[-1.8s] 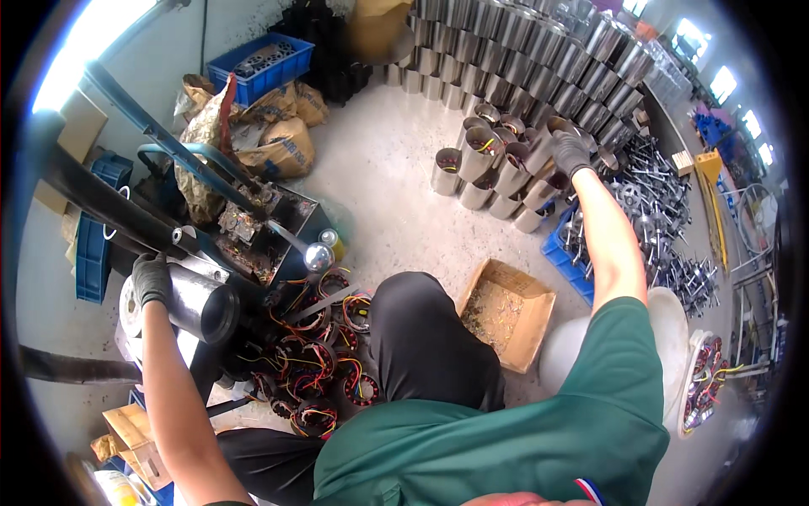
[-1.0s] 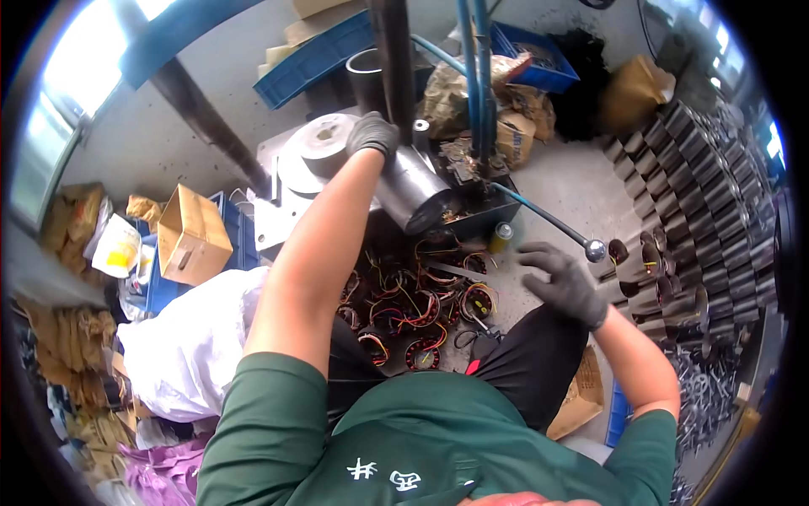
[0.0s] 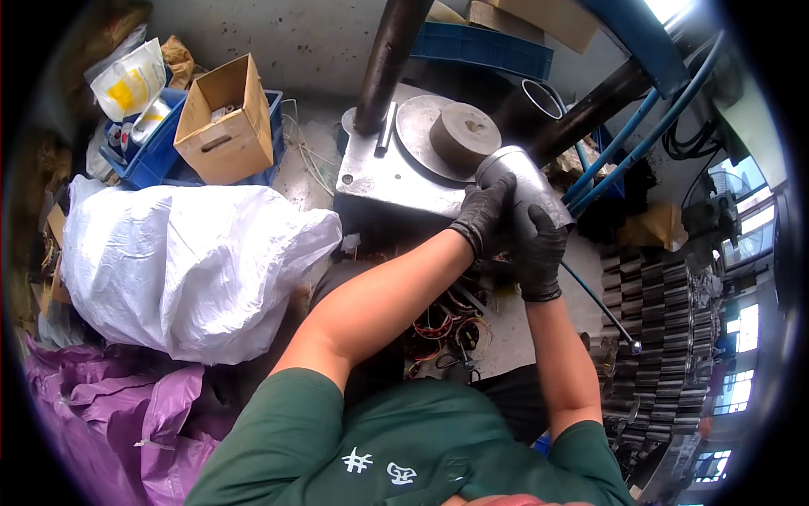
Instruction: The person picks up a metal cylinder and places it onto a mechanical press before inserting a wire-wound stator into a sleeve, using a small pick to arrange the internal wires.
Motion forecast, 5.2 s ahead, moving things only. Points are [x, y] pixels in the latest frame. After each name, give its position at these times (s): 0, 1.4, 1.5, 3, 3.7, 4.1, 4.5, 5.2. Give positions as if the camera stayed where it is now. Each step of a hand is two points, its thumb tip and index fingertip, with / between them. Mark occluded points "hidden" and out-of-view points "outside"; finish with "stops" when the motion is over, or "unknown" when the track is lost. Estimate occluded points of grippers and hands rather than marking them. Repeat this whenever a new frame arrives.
thick dark metal cylinder: [525, 192] [458, 140] [463, 143] [496, 114] stops
wire-wound stator ring: hidden hidden hidden [533, 252] [513, 246] [520, 242] [526, 246] [522, 226]
left hand: [507, 174]/[504, 184] [439, 123]/[444, 124] [443, 124]/[448, 126] [515, 274]/[513, 222] [506, 227]/[500, 220] [507, 217]/[505, 212] [519, 222]/[518, 213] [528, 218]/[512, 203]
right hand: [521, 214]/[523, 199] [449, 230]/[450, 215] [442, 261]/[440, 245] [563, 246]/[548, 230] [552, 244]/[535, 228] [555, 239]/[540, 226] [562, 229]/[546, 222] [555, 232]/[530, 220]

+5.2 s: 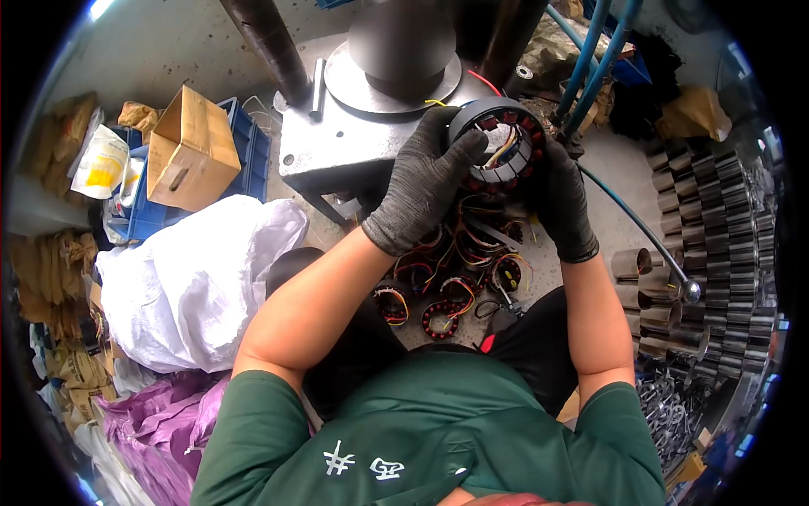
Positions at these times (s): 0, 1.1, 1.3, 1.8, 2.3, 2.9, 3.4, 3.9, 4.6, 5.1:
wire-wound stator ring: [497, 143] [506, 146] [505, 142] [424, 113] [410, 115] [447, 135] [455, 146] [462, 150] [452, 146] [455, 146]
thin metal pick: hidden hidden hidden [531, 129] [528, 130] [500, 193] [558, 190] [543, 195] [549, 200] [548, 211]
left hand: [485, 132]/[471, 117] [456, 125]/[471, 127] [479, 142]/[487, 134] [411, 129]/[405, 93] [401, 117]/[397, 90] [436, 141]/[436, 119] [448, 146]/[456, 133] [461, 156]/[458, 125] [435, 152]/[451, 116] [435, 151]/[447, 121]
right hand: [550, 139]/[515, 130] [548, 160]/[532, 145] [544, 166]/[527, 144] [534, 152]/[543, 138] [553, 159]/[538, 152] [521, 202]/[497, 184] [550, 181]/[537, 174] [516, 183]/[512, 172] [533, 187]/[527, 179] [533, 202]/[525, 198]

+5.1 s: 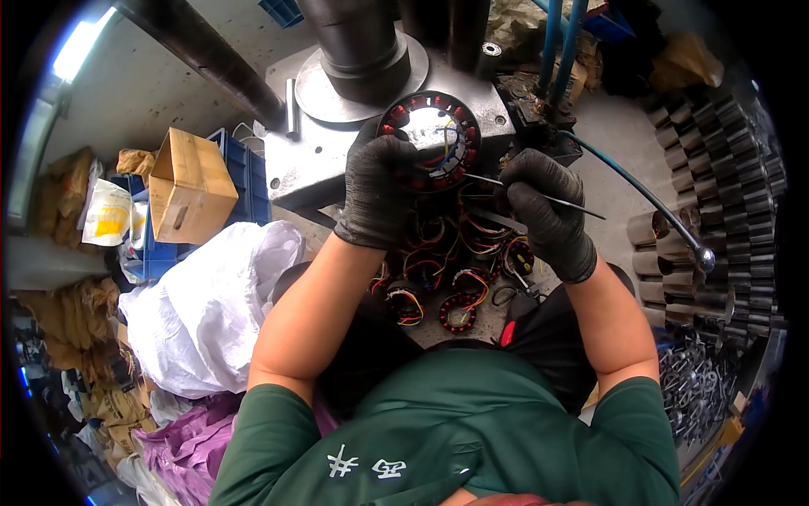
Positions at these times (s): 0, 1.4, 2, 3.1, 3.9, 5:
wire-wound stator ring: [430, 140] [440, 143] [452, 150] [482, 125] [466, 134] [471, 128]
thin metal pick: [533, 194] [519, 196] [544, 172] [555, 171] [537, 186] [551, 153]
left hand: [407, 150]/[419, 117] [424, 158]/[418, 108] [421, 155]/[439, 116] [485, 161]/[462, 116] [430, 122]/[424, 115] [446, 145]/[428, 89]
right hand: [514, 187]/[506, 184] [506, 192]/[491, 194] [495, 164]/[503, 126] [517, 153]/[518, 130] [492, 170]/[508, 137] [512, 139]/[514, 106]

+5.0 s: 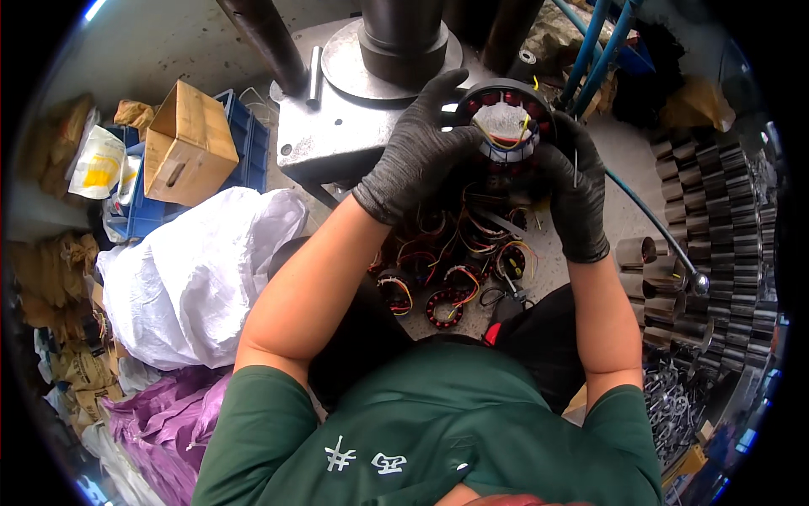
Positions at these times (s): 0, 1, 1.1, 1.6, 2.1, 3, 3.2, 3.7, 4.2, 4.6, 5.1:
wire-wound stator ring: [504, 126] [459, 109] [461, 111] [473, 118] [468, 117] [483, 127] [474, 127] [469, 126] [461, 120] [454, 119] [457, 110]
thin metal pick: [575, 164] [555, 182] [554, 185] [536, 202] [526, 198] [540, 184] [550, 189] [560, 189] [545, 105] [521, 94] [522, 86]
left hand: [479, 139]/[467, 82] [446, 130]/[454, 115] [449, 134]/[457, 114] [460, 142]/[466, 117] [454, 145]/[458, 105] [468, 145]/[471, 121] [462, 143]/[469, 127] [451, 143]/[460, 127] [440, 139]/[446, 130] [436, 133]/[439, 126] [470, 144]/[445, 101]
right hand: [544, 145]/[547, 115] [536, 176]/[529, 166] [532, 176]/[527, 166] [509, 176]/[505, 163] [516, 195]/[515, 182] [517, 174]/[515, 159] [527, 176]/[525, 163] [539, 175]/[534, 168] [555, 126]/[547, 115] [518, 119]/[518, 103] [512, 123]/[507, 99]

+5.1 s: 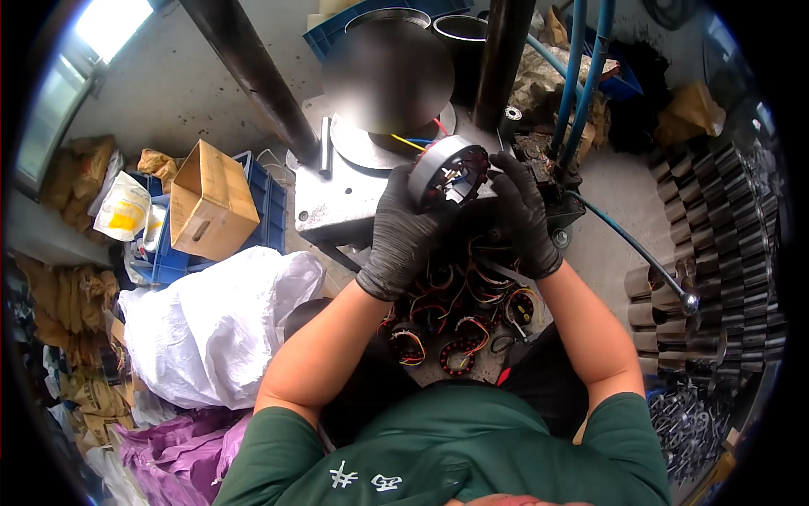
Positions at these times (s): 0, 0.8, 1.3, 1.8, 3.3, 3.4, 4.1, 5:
wire-wound stator ring: [450, 176] [515, 216] [522, 216] [529, 213] [462, 125] [453, 104] [376, 13] [382, 9]
left hand: [461, 207]/[437, 169] [505, 260]/[514, 185] [509, 255]/[523, 203] [519, 262]/[537, 215] [459, 175]/[454, 143] [455, 155]/[449, 119] [392, 31]/[369, 24] [386, 35]/[369, 12]
right hand: [500, 181]/[496, 158] [565, 197]/[507, 184] [577, 196]/[509, 184] [590, 191]/[527, 172] [551, 168]/[518, 156] [559, 167]/[521, 156] [532, 184]/[499, 180] [514, 213]/[496, 198]

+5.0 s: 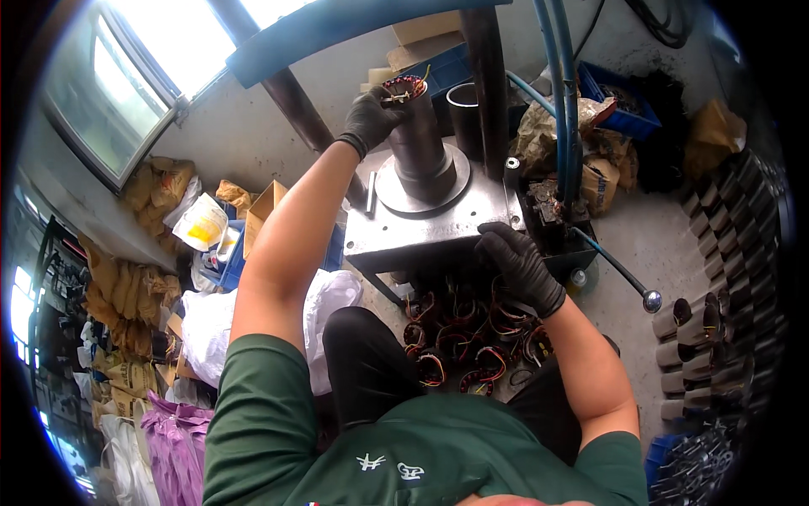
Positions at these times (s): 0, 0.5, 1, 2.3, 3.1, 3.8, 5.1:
shiny steel sleeve: hidden [339, 421] [367, 429] [337, 95] [376, 67] [385, 69] [411, 64]
blue lever with ball knob: [613, 263] [613, 263] [613, 263] [599, 206] [606, 221] [608, 226] [597, 290]
left hand: [406, 113]/[394, 95] [359, 229]/[354, 212] [372, 442]/[364, 429] [350, 156]/[334, 146] [361, 50]/[350, 53] [377, 52]/[361, 56] [423, 183]/[405, 169]
right hand: [485, 240]/[479, 232] [508, 279]/[499, 272] [610, 308]/[594, 300] [617, 161]/[656, 132] [633, 158]/[630, 154] [629, 167]/[628, 162] [607, 360]/[617, 359]

